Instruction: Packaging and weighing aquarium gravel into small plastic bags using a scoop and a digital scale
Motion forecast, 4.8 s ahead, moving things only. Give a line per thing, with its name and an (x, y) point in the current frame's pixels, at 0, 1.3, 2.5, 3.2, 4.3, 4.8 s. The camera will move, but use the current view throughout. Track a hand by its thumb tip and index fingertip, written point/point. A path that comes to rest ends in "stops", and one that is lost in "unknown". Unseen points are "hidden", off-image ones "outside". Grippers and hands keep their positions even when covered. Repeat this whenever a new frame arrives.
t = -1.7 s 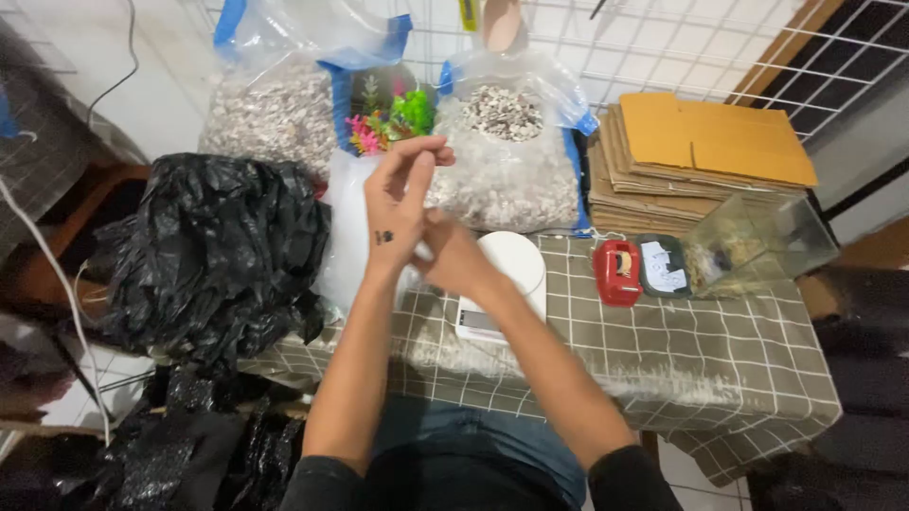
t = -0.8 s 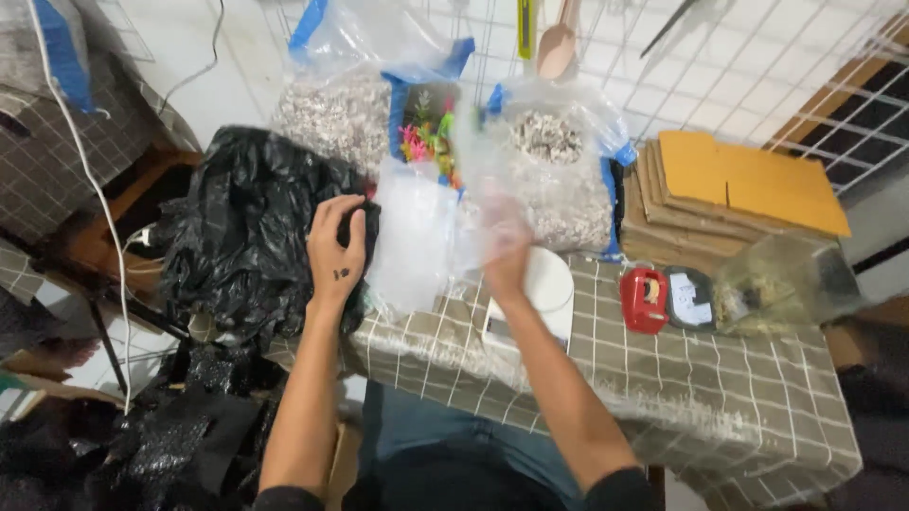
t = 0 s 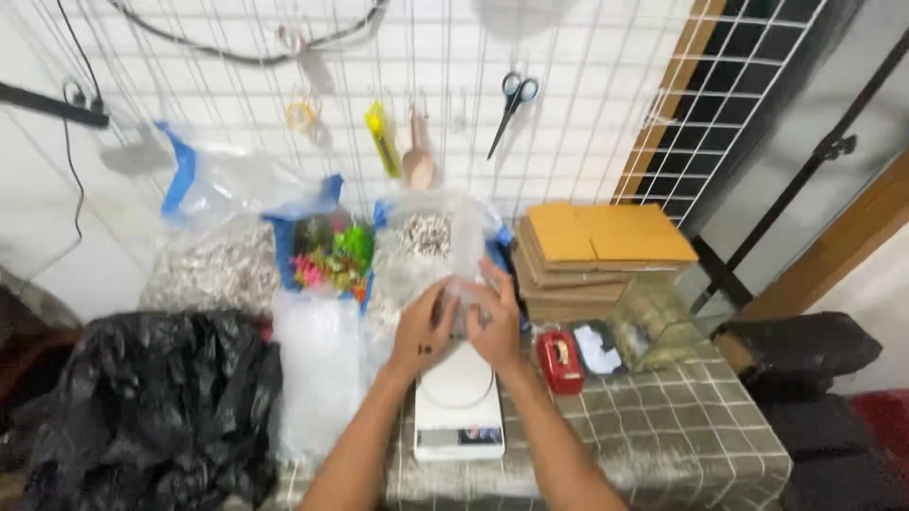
small clear plastic bag: (463, 258) (444, 278) (448, 296) (441, 297) (446, 307) (451, 305)
left hand: (458, 301)/(453, 281) (444, 298)/(444, 295) (424, 294)/(426, 295) (427, 302)/(420, 283) (443, 305)/(447, 285) (437, 294)/(439, 283)
right hand: (470, 302)/(463, 283) (464, 294)/(467, 278) (435, 310)/(439, 315) (458, 295)/(464, 284) (458, 297)/(465, 293) (458, 296)/(459, 279)

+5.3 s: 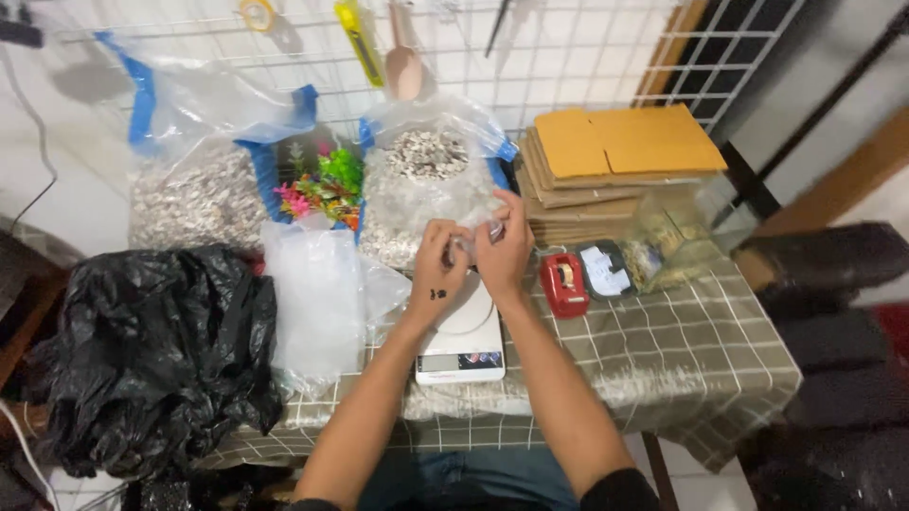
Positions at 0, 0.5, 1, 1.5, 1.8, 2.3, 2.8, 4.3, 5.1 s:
small clear plastic bag: (466, 244) (443, 236) (465, 238) (464, 224) (464, 230) (461, 226) (438, 204) (384, 182) (367, 175)
beige plastic scoop: (403, 68) (403, 68) (403, 68) (403, 68) (403, 68) (403, 68) (403, 68) (412, 80) (412, 138)
left hand: (459, 247)/(470, 241) (439, 235)/(436, 217) (462, 252)/(470, 243) (451, 246)/(462, 230) (454, 248)/(468, 225) (445, 244)/(459, 230) (413, 197)/(423, 195) (382, 186)/(379, 173) (355, 154)/(367, 169)
right hand: (485, 227)/(495, 195) (447, 233)/(453, 229) (478, 230)/(484, 241) (476, 223)/(478, 235) (468, 234)/(469, 239) (464, 232)/(474, 236) (435, 223)/(450, 219) (397, 66)/(414, 50) (423, 117)/(421, 120)

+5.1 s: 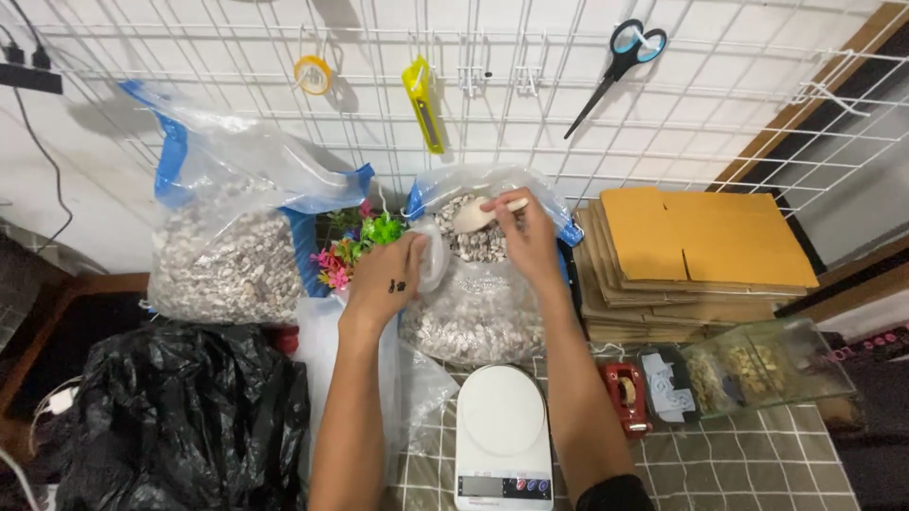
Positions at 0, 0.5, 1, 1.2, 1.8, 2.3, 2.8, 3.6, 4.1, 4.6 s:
small clear plastic bag: (428, 260) (438, 257) (445, 262) (443, 260) (440, 256) (454, 247) (457, 254) (441, 254) (430, 259) (434, 266)
beige plastic scoop: (477, 214) (486, 199) (518, 209) (549, 221) (500, 230) (527, 208) (481, 227) (489, 208) (483, 213) (494, 207)
left hand: (419, 240)/(426, 249) (423, 247)/(430, 249) (439, 249)/(440, 251) (436, 243)/(437, 247) (429, 233)/(436, 238) (443, 235)/(452, 228) (443, 233)/(452, 221) (420, 244)/(431, 239) (405, 264)/(419, 252) (415, 263)/(428, 262)
right hand: (498, 203)/(495, 205) (505, 205)/(500, 201) (530, 208)/(527, 208) (582, 185)/(592, 190) (540, 206)/(538, 214) (577, 183)/(573, 194) (498, 203)/(504, 215) (509, 209)/(514, 206) (504, 215)/(512, 212) (520, 205)/(519, 199)

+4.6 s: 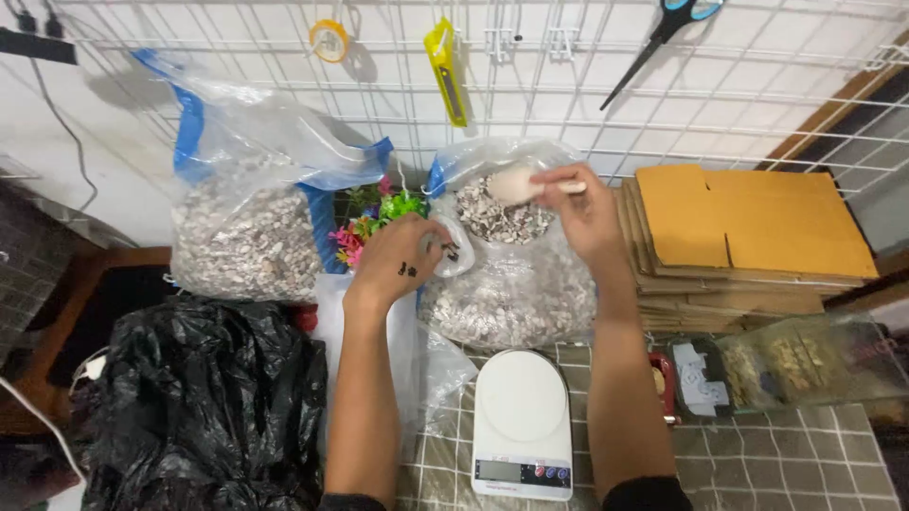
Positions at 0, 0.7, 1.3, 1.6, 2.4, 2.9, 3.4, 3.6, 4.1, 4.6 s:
small clear plastic bag: (452, 248) (458, 235) (468, 228) (472, 224) (464, 224) (467, 223) (474, 224) (478, 221) (467, 234) (456, 225)
beige plastic scoop: (517, 186) (492, 199) (522, 215) (538, 200) (535, 187) (539, 204) (533, 193) (545, 184) (490, 203) (526, 169)
left hand: (432, 245)/(446, 244) (450, 225)/(449, 224) (455, 220)/(466, 207) (448, 207)/(465, 200) (446, 193)/(454, 191) (446, 206)/(457, 196) (458, 211)/(468, 197) (459, 209)/(470, 194) (447, 212)/(465, 192) (432, 217)/(450, 198)
right hand: (546, 184)/(545, 178) (512, 199)/(510, 192) (553, 185)/(549, 198) (586, 171)/(578, 181) (560, 167)/(559, 170) (571, 175)/(566, 184) (579, 172)/(575, 183) (598, 163)/(592, 177) (518, 177)/(519, 191) (567, 159)/(568, 166)

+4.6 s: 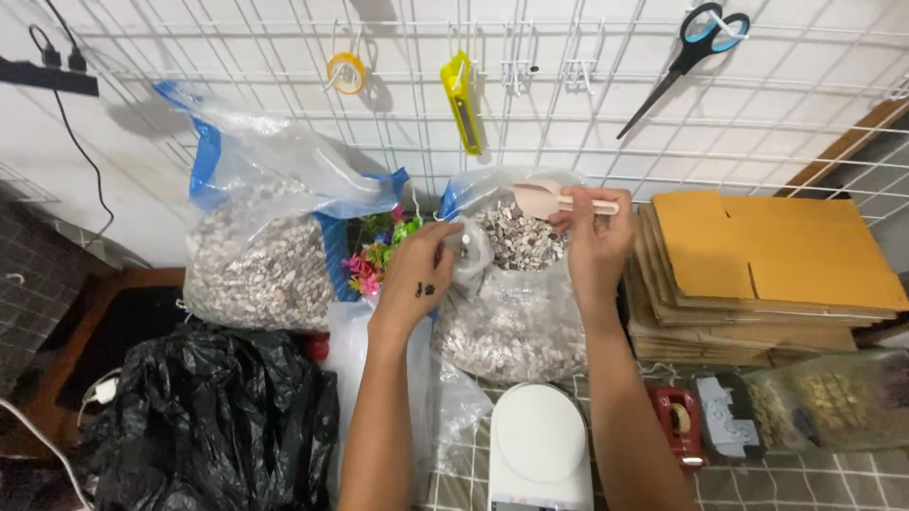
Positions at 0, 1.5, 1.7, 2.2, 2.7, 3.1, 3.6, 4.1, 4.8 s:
beige plastic scoop: (541, 200) (553, 208) (562, 205) (557, 236) (545, 233) (552, 231) (547, 215) (509, 235) (547, 241)
left hand: (446, 247)/(464, 228) (450, 256)/(467, 238) (450, 254)/(464, 232) (460, 248)/(469, 220) (460, 249)/(478, 226) (460, 245)/(477, 225) (465, 245)/(481, 221) (465, 242)/(481, 216) (453, 242)/(468, 213)
right hand: (582, 190)/(584, 196) (582, 200)/(586, 201) (582, 195)/(589, 196) (573, 205)/(584, 206) (587, 211)/(593, 208) (605, 209)/(612, 205) (615, 192)/(622, 190) (540, 214)/(545, 210) (587, 207)/(588, 212)

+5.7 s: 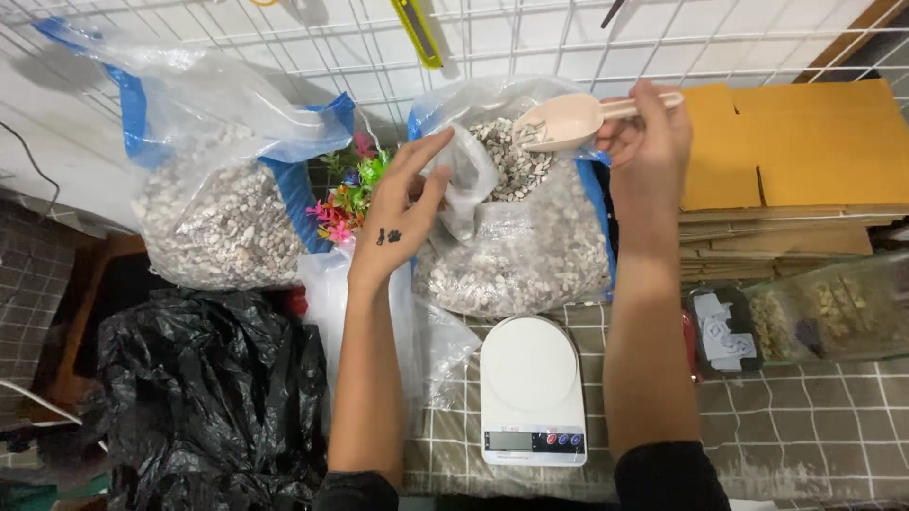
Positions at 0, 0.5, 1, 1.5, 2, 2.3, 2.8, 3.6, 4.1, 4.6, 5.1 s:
small clear plastic bag: (466, 182) (460, 185) (447, 186) (455, 187) (464, 194) (453, 194) (447, 201) (429, 198) (424, 196) (421, 191) (429, 188)
beige plastic scoop: (565, 121) (490, 137) (515, 175) (518, 158) (552, 131) (507, 136) (463, 157) (489, 125) (508, 147) (462, 159) (547, 130)
left hand: (442, 168)/(454, 130) (433, 166)/(445, 131) (420, 173)/(432, 147) (418, 166)/(447, 145) (430, 175)/(461, 161) (420, 165)/(443, 143) (423, 165)/(439, 139) (395, 185)/(412, 156) (391, 166)/(392, 161) (386, 154)/(383, 155) (404, 166)/(384, 159)
right hand: (641, 85)/(638, 99) (532, 121)/(527, 123) (533, 121)/(540, 136) (565, 121)/(568, 122) (621, 90)/(620, 86) (594, 88)/(586, 82) (500, 128)/(504, 118) (535, 110)/(536, 105) (551, 116)/(549, 121) (490, 142)/(490, 144) (575, 95)/(579, 105)

